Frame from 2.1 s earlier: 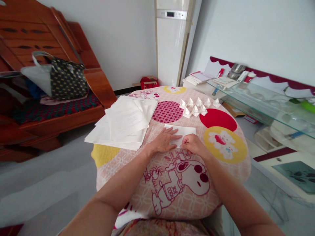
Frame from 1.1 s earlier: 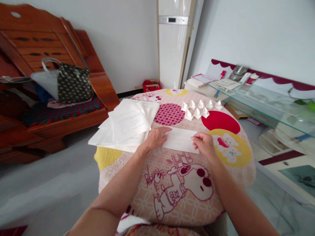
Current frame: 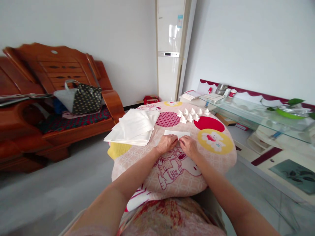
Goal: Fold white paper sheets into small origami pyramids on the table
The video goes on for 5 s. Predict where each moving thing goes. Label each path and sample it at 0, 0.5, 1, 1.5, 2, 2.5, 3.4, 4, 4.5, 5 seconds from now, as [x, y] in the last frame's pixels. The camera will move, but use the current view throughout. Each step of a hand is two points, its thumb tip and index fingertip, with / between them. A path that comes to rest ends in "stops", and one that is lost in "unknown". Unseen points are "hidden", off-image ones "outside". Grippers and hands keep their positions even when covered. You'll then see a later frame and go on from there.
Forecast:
white paper sheet: [177, 135] [175, 134] [177, 134] [176, 133] [179, 129] [176, 128] [176, 130] [175, 132] [182, 135] [183, 144]
right hand: [181, 141]/[179, 143] [188, 139]/[186, 141] [186, 138]/[183, 141] [189, 137]/[186, 139] [190, 136]/[192, 127] [184, 137]/[188, 126] [184, 138]/[187, 129] [184, 137]/[184, 131] [188, 137]/[187, 137] [189, 141]/[187, 140]

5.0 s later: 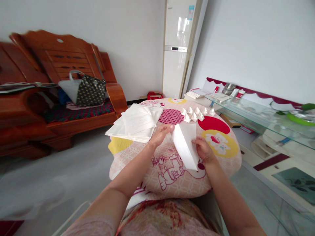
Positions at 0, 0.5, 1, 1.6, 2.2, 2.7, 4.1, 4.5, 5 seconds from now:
white paper sheet: [186, 144] [172, 154] [172, 160] [170, 163] [171, 164] [171, 164] [174, 161] [181, 151] [178, 148]
left hand: [175, 126]/[173, 132] [173, 131]/[170, 132] [175, 137]/[173, 138] [174, 138]/[172, 139] [177, 139]/[174, 140] [178, 139]/[174, 139] [176, 140]/[174, 139] [172, 136]/[174, 133] [172, 139]/[174, 134]
right hand: [192, 141]/[190, 139] [196, 139]/[189, 139] [178, 137]/[177, 140] [175, 139]/[178, 142] [175, 140]/[180, 144] [176, 140]/[179, 144] [182, 145]/[185, 146] [193, 136]/[194, 136] [192, 135]/[196, 139]

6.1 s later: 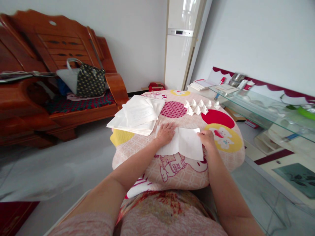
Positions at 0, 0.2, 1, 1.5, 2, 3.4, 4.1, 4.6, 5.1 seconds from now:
white paper sheet: [180, 142] [180, 142] [180, 141] [180, 141] [192, 142] [197, 143] [198, 143] [198, 143] [190, 125]
white paper half-sheet: hidden hidden hidden hidden [168, 139] [169, 141] [171, 140] [164, 124] [143, 111]
left hand: [173, 132]/[176, 126] [173, 132]/[176, 126] [172, 139]/[174, 132] [173, 139]/[174, 132] [173, 139]/[173, 132] [170, 137]/[170, 130] [166, 139]/[165, 129] [157, 115]/[162, 106] [136, 108]/[136, 103]
right hand: [197, 134]/[200, 138] [197, 133]/[201, 138] [198, 139]/[202, 143] [198, 140]/[201, 144] [201, 143]/[203, 147] [206, 150]/[207, 147] [205, 150]/[208, 147] [206, 151]/[207, 147] [198, 132]/[198, 131]

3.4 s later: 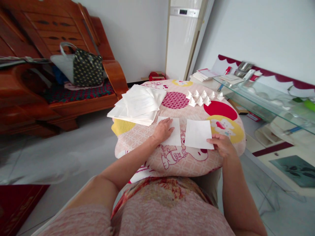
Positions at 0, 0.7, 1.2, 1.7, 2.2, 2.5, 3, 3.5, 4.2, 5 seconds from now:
white paper sheet: [198, 134] [199, 134] [199, 134] [192, 116] [182, 111] [183, 108] [184, 112] [182, 120] [179, 122] [179, 121]
white paper half-sheet: [170, 131] [172, 130] [166, 113] [144, 101] [136, 102] stops
left hand: [172, 127]/[172, 121] [167, 130]/[166, 120] [159, 105]/[163, 96] [136, 98]/[137, 92] [177, 106]/[174, 107] [175, 102]/[173, 106] [175, 116]/[181, 115] [175, 121]/[171, 123] [170, 120]/[167, 108] [170, 119]/[167, 108]
right hand: [207, 141]/[208, 138] [206, 141]/[209, 138] [206, 141]/[208, 138] [200, 123]/[200, 122] [189, 116]/[189, 116] [190, 112]/[191, 115] [193, 115]/[190, 115] [190, 124]/[190, 126] [189, 123]/[186, 122] [189, 123]/[186, 122]

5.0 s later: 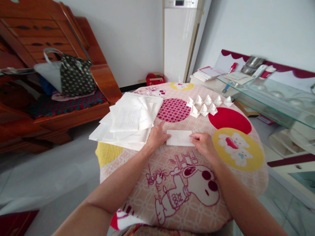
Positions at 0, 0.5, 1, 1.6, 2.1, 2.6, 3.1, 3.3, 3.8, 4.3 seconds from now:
left hand: [168, 136]/[165, 121] [168, 135]/[166, 122] [170, 135]/[178, 133] [176, 143]/[180, 137] [176, 144]/[181, 137] stops
right hand: [192, 140]/[188, 138] [191, 140]/[188, 137] [191, 140]/[188, 137] [191, 141]/[188, 137] [192, 141]/[189, 136] [192, 134]/[190, 135] [183, 145]/[181, 148] [182, 146]/[181, 148] [198, 145]/[197, 146] [184, 144]/[182, 144]

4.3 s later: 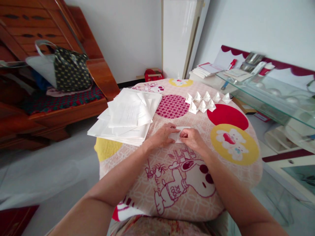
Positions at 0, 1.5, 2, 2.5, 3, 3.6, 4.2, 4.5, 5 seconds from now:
left hand: [173, 140]/[180, 134] [175, 137]/[174, 139] [175, 137]/[174, 138] [175, 136]/[174, 137] [175, 136]/[175, 137] [177, 136]/[176, 137] [174, 137]/[174, 138] [173, 137]/[175, 138] [173, 129]/[176, 129]
right hand: [182, 139]/[181, 140] [180, 138]/[179, 139] [179, 137]/[178, 138] [179, 137]/[177, 138] [180, 137]/[178, 138] [182, 137]/[181, 139] [186, 139]/[184, 141] [195, 138]/[193, 142] [186, 131]/[186, 138]

